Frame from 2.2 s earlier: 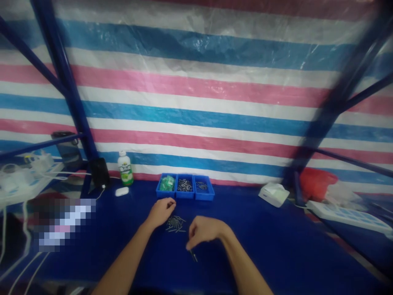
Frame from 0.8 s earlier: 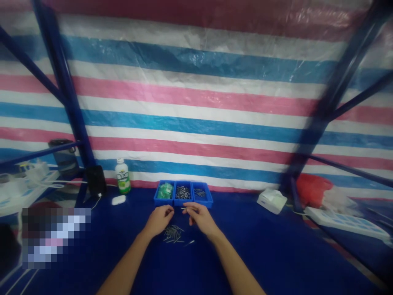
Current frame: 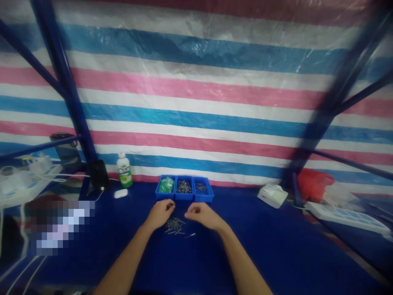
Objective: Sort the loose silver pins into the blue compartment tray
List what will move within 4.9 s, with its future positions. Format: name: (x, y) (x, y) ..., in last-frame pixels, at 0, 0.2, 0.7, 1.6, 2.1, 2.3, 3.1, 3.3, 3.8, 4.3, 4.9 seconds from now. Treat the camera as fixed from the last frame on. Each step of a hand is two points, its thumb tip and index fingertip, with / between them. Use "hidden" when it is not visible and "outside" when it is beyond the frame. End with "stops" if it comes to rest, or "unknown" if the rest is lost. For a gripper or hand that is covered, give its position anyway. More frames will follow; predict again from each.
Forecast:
silver pin: (192, 235) (191, 235) (188, 236) (189, 204) hidden hidden hidden hidden hidden hidden hidden
silver pin: hidden hidden hidden hidden hidden hidden (183, 220) (183, 218) (184, 215) (183, 210) (187, 202)
left hand: (175, 206)/(176, 206) (174, 206)/(176, 206) (174, 206)/(176, 206) (174, 206)/(176, 207) (174, 207)/(176, 207) (174, 206)/(176, 207) (174, 210)/(177, 211) (174, 211)/(177, 212) (180, 212)/(180, 212) (182, 212)/(182, 213) (176, 200)/(180, 202)
right hand: (186, 215)/(188, 216) (187, 243)/(187, 238) (190, 239)/(186, 237) (192, 201)/(193, 207) (185, 213)/(185, 216) (184, 221)/(184, 222) (188, 217)/(186, 218) (189, 215)/(186, 216) (190, 212)/(187, 214) (187, 207)/(184, 205) (189, 197)/(190, 206)

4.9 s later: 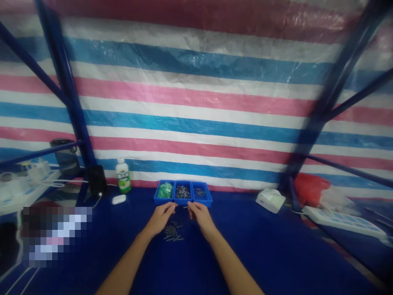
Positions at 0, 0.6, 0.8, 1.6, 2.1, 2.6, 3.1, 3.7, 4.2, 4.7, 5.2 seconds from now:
silver pin: hidden hidden hidden (182, 208) (181, 211) (198, 198) hidden hidden hidden hidden hidden
silver pin: hidden hidden hidden hidden hidden hidden hidden hidden (179, 210) (192, 200) hidden
left hand: (175, 205)/(178, 207) (170, 215)/(176, 216) (170, 217)/(176, 218) (176, 215)/(180, 215) (180, 212)/(181, 217) (175, 206)/(179, 213) (176, 205)/(177, 212) (177, 212)/(176, 220) (175, 207)/(176, 215) stops
right hand: (188, 202)/(189, 211) (185, 219)/(181, 220) (184, 225)/(181, 224) (184, 210)/(184, 208) (182, 212)/(181, 211) (198, 196)/(198, 204) (178, 221)/(179, 219) (180, 224)/(179, 225) (185, 212)/(180, 208) (194, 198)/(193, 203) (185, 208)/(185, 212)

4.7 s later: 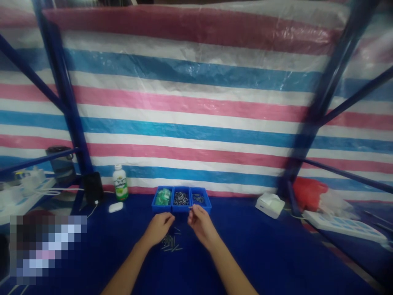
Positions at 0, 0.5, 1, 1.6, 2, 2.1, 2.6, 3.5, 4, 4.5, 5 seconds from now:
left hand: (174, 216)/(175, 222) (174, 216)/(175, 222) (174, 217)/(175, 222) (174, 219)/(176, 224) (175, 219)/(175, 226) (175, 218)/(174, 227) (177, 217)/(176, 225) (169, 225)/(170, 223) stops
right hand: (193, 205)/(192, 210) (184, 215)/(184, 219) (182, 232)/(179, 234) (181, 235)/(179, 235) (180, 231)/(178, 232) (180, 228)/(177, 229) (180, 219)/(176, 218) (183, 216)/(183, 219) (243, 203)/(241, 201) (247, 210)/(242, 209) (213, 191)/(211, 193)

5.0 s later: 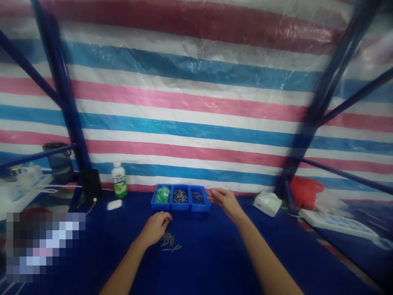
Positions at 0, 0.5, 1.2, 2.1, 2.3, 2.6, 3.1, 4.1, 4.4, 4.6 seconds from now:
silver pin: hidden hidden (176, 219) (201, 201) (199, 203) hidden hidden hidden hidden hidden
left hand: (167, 221)/(172, 221) (170, 217)/(174, 219) (178, 223)/(177, 214) (173, 213)/(173, 212) (173, 214)/(173, 213) (173, 212)/(173, 212) (171, 214)/(173, 213) (171, 215)/(173, 217) stops
right hand: (212, 190)/(210, 191) (205, 197)/(202, 200) (180, 226)/(175, 225) (201, 200)/(202, 210) (199, 201)/(200, 209) (182, 221)/(182, 216) (173, 251)/(173, 245) (180, 235)/(174, 235) (181, 233)/(175, 229) (182, 232)/(175, 233)

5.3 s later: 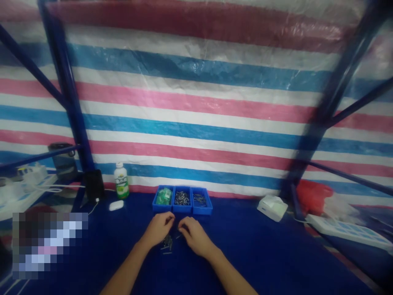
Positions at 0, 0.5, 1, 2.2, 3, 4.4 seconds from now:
silver pin: (179, 229) (192, 207) (200, 204) hidden hidden hidden
silver pin: hidden (184, 236) (184, 236) (184, 236) hidden (180, 225)
left hand: (174, 218)/(177, 220) (174, 218)/(176, 220) (175, 222)/(176, 221) (167, 225)/(172, 223) (166, 226)/(172, 222) (181, 223)/(178, 220)
right hand: (182, 229)/(179, 229) (194, 209)/(192, 204) (201, 206)/(201, 201) (187, 223)/(184, 225) (186, 226)/(182, 228) (182, 227)/(183, 228)

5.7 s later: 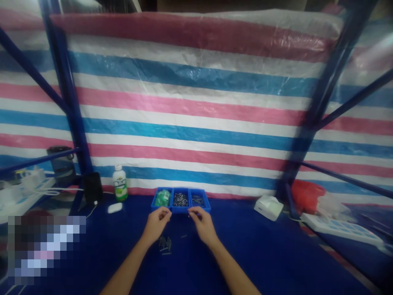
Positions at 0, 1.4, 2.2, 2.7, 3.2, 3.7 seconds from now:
pile of silver pins: (165, 244) (180, 241) (181, 237) stops
silver pin: hidden hidden (193, 248) (193, 250) (188, 224) (198, 209)
left hand: (171, 213)/(171, 215) (190, 246)/(190, 227) (174, 220)/(177, 220) (175, 231)/(177, 231) stops
right hand: (191, 212)/(188, 211) (187, 218)/(185, 215) (202, 202)/(199, 208) (197, 256)/(196, 251) (190, 226)/(188, 224) (198, 210)/(199, 211)

